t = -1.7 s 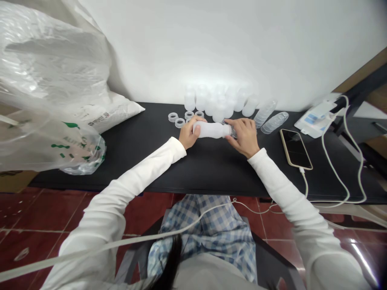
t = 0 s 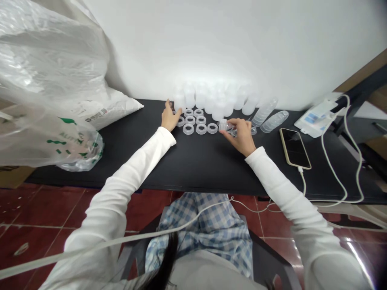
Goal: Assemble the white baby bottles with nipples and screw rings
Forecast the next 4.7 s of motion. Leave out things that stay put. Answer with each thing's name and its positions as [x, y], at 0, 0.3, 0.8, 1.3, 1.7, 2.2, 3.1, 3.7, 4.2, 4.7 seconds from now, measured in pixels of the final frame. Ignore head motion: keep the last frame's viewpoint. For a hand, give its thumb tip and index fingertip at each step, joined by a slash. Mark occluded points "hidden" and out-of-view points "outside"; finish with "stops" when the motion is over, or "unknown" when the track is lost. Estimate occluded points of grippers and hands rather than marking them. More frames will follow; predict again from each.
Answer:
white screw ring: [223, 126] [220, 128] [210, 133] [210, 134] [209, 136] [196, 120] [183, 124] [175, 127] stops
clear silicone nipple: [230, 127] [227, 129] [214, 133] [216, 134] [229, 122] [243, 109] [236, 119] stops
left hand: [181, 110]/[172, 99] [202, 120]/[204, 114] [209, 124]/[212, 129] [210, 126]/[210, 128] [212, 123]/[211, 133] [201, 123]/[195, 113] [177, 127]/[172, 128] [193, 130]/[195, 126] [212, 132]/[216, 125] [213, 131]/[215, 124]
right hand: [220, 131]/[226, 123] [218, 133]/[223, 127] [213, 137]/[215, 134] [212, 138]/[215, 133] [214, 140]/[213, 143] [240, 111]/[238, 107] [228, 128]/[224, 130] [220, 136]/[217, 136] [228, 131]/[226, 131] [228, 131]/[226, 131]

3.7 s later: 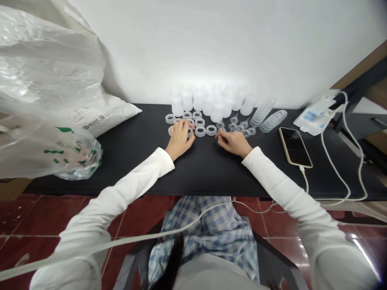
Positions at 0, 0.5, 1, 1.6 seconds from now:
left hand: [192, 133]/[193, 128] [211, 134]/[215, 126] [212, 133]/[214, 125] [197, 119]/[204, 123]
right hand: [219, 137]/[216, 138] [227, 132]/[225, 132] [227, 132]/[225, 132] [230, 131]/[226, 129]

